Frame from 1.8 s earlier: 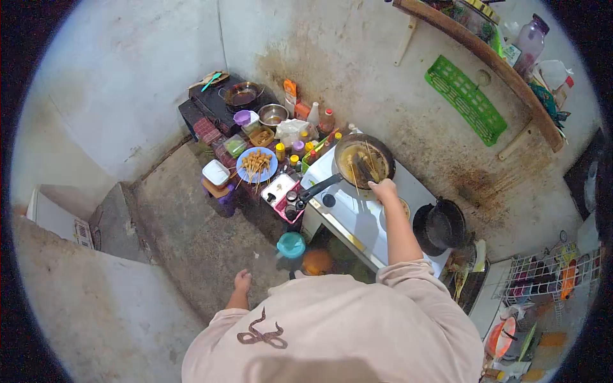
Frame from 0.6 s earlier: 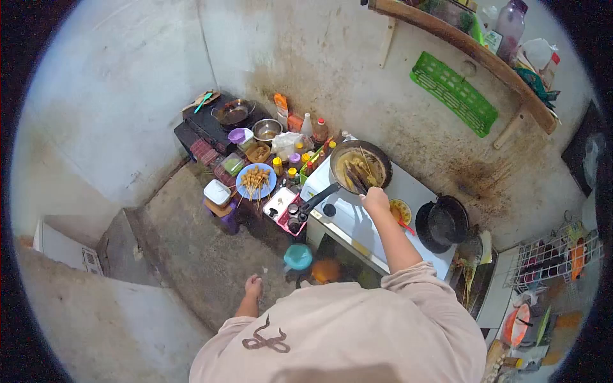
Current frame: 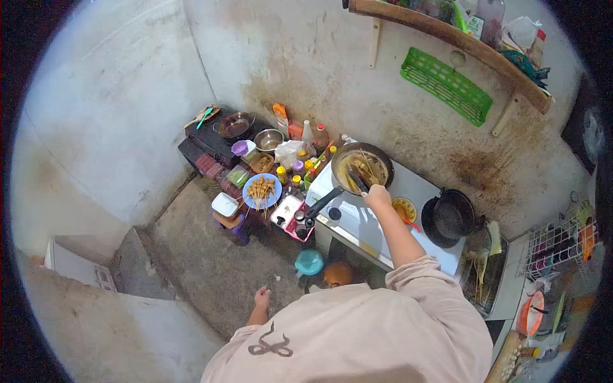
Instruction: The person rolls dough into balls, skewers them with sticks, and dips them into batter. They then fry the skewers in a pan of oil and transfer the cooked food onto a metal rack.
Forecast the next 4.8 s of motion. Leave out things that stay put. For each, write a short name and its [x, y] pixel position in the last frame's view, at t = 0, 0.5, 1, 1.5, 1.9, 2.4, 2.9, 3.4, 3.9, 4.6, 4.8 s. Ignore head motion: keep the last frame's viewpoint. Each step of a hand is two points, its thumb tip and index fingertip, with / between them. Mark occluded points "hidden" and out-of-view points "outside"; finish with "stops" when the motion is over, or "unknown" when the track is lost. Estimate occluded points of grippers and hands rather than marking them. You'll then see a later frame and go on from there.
black kitchen tongs: [361, 182] [368, 180] [363, 182] [364, 181] [364, 181] [362, 182] [366, 180] [364, 180] [360, 182] [445, 203] [476, 231]
left hand: [270, 290]/[266, 287] [271, 295]/[267, 292] [271, 296]/[268, 292] [271, 297]/[267, 293] [271, 296]/[267, 291] [273, 293]/[268, 289] [272, 293]/[268, 288] [269, 293]/[265, 288] [270, 291]/[269, 288] [285, 280]/[285, 281] [303, 283]/[303, 285]
right hand: [363, 193]/[373, 195] [372, 192]/[383, 197] [370, 196]/[374, 196] [367, 196]/[376, 195] [365, 196]/[373, 195] [366, 198]/[371, 197] [366, 196]/[376, 195] [366, 196]/[376, 195] [361, 196]/[372, 197] [460, 222]/[449, 227] [483, 250]/[476, 257]

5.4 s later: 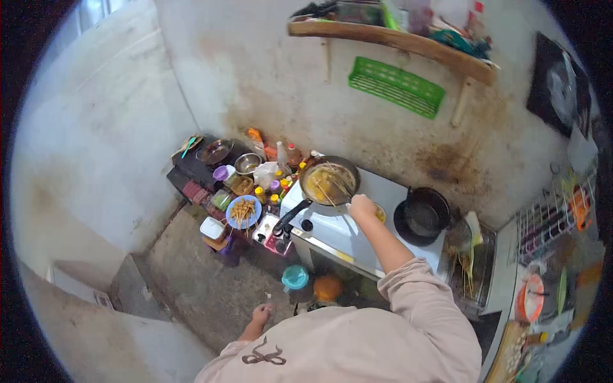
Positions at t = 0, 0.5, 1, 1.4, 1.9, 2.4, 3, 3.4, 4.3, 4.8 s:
black kitchen tongs: [344, 191] [344, 190] [349, 190] [341, 189] [343, 200] [340, 196] [338, 197] [355, 191] [498, 285] [503, 281]
left hand: [269, 306]/[271, 305] [247, 320]/[249, 320] [248, 312]/[251, 311] [248, 311]/[249, 309] [249, 302]/[251, 300] [249, 302]/[251, 301] [249, 302]/[251, 301] [256, 300]/[255, 300] [387, 308]/[386, 311] [457, 303]/[458, 307]
right hand: [347, 204]/[357, 204] [348, 201]/[360, 201] [355, 191]/[365, 194] [349, 197]/[353, 198] [345, 209]/[361, 209] [342, 211]/[354, 207] [339, 208]/[352, 208] [357, 205]/[365, 206] [486, 297]/[491, 299] [480, 296]/[488, 294]

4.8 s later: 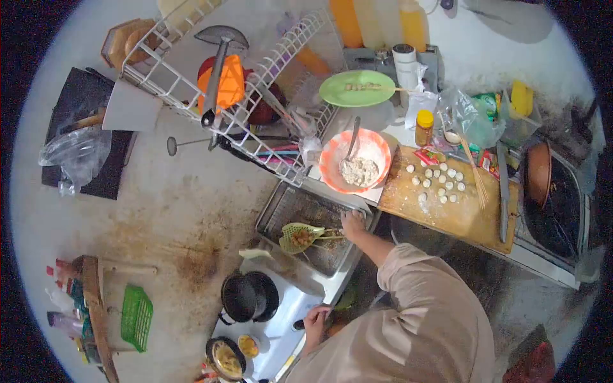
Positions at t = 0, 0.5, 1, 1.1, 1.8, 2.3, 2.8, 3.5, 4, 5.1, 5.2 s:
small dough ball: hidden hidden hidden hidden [364, 150] [371, 150] [379, 150] hidden hidden hidden hidden
left hand: [325, 311]/[330, 310] [327, 269]/[328, 268] [334, 238]/[334, 235] [337, 225]/[336, 220] [371, 160]/[364, 147] [357, 158]/[351, 151] [342, 141]/[368, 126] [404, 160]/[427, 136] [436, 165]/[457, 144] [396, 205]/[394, 172] [391, 205]/[392, 173]
right hand: [343, 228]/[344, 214] [366, 171]/[362, 162] [365, 168]/[367, 167] [366, 161]/[366, 161] [362, 154]/[363, 156] [361, 137]/[361, 139] [378, 155]/[374, 152] [425, 224]/[414, 175] [447, 212]/[446, 163] [448, 198]/[458, 169] [440, 200]/[450, 171]

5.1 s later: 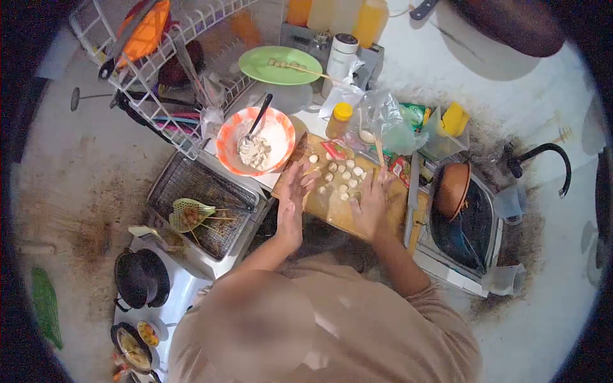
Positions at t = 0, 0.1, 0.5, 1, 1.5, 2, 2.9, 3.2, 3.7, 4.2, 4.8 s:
small dough ball: hidden hidden hidden hidden [370, 207] [372, 208] hidden hidden hidden [350, 205] [365, 200]
left hand: [292, 200]/[296, 162] [286, 199]/[294, 162] [288, 190]/[302, 162] [298, 175]/[317, 151] [302, 180]/[316, 154] [316, 188]/[326, 163] [346, 182]/[376, 181] [341, 194]/[374, 173] [337, 179]/[374, 172] [340, 170]/[374, 175] [263, 154]/[275, 134]
right hand: [351, 197]/[368, 170] [342, 198]/[358, 170] [347, 194]/[365, 169] [347, 208]/[361, 181] [389, 191]/[396, 171] [370, 217]/[371, 205] [340, 218]/[352, 173] [344, 213]/[360, 166] [340, 213]/[349, 169] [351, 213]/[350, 195] [370, 214]/[374, 201]

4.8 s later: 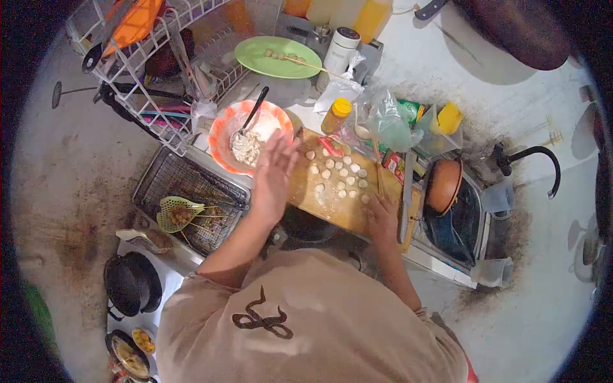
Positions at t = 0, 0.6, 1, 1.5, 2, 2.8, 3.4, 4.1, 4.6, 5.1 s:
small dough ball: hidden hidden [242, 143] [255, 131] hidden hidden hidden hidden [326, 206] [333, 204]
left hand: [268, 154]/[278, 132] [177, 163]/[173, 152] [199, 160]/[192, 147] [243, 144]/[247, 129] [244, 134]/[242, 117] [266, 157]/[289, 117] [296, 163]/[333, 142] [298, 172]/[342, 163] [306, 170]/[346, 158] [324, 166]/[362, 170]
right hand: [368, 211]/[372, 198] [258, 146]/[253, 141] [247, 143]/[247, 136] [253, 141]/[253, 132] [287, 115]/[283, 120] [277, 176]/[272, 137] [297, 229]/[301, 171] [305, 253]/[297, 201] [310, 200]/[325, 156] [339, 214]/[334, 193]

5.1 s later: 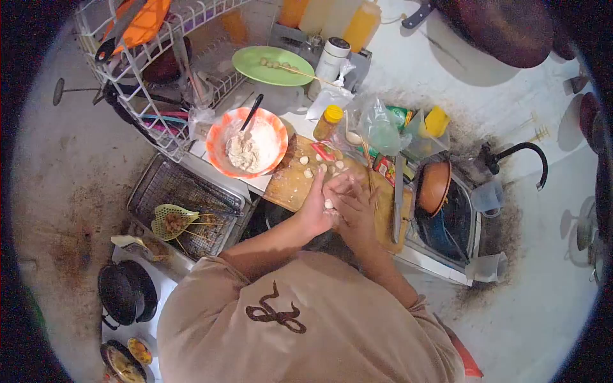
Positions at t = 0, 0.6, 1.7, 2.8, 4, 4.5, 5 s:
black kitchen tongs: [215, 198] [215, 198] [215, 198] [207, 212] outside outside outside
small dough ball: [329, 204] [362, 211] hidden hidden hidden hidden hidden
left hand: [319, 168]/[355, 171] [310, 152]/[318, 139] [207, 379]/[214, 379] outside outside outside outside
right hand: [335, 214]/[329, 193] [361, 218]/[370, 203] [219, 312]/[228, 314] [216, 222]/[223, 202] outside outside outside

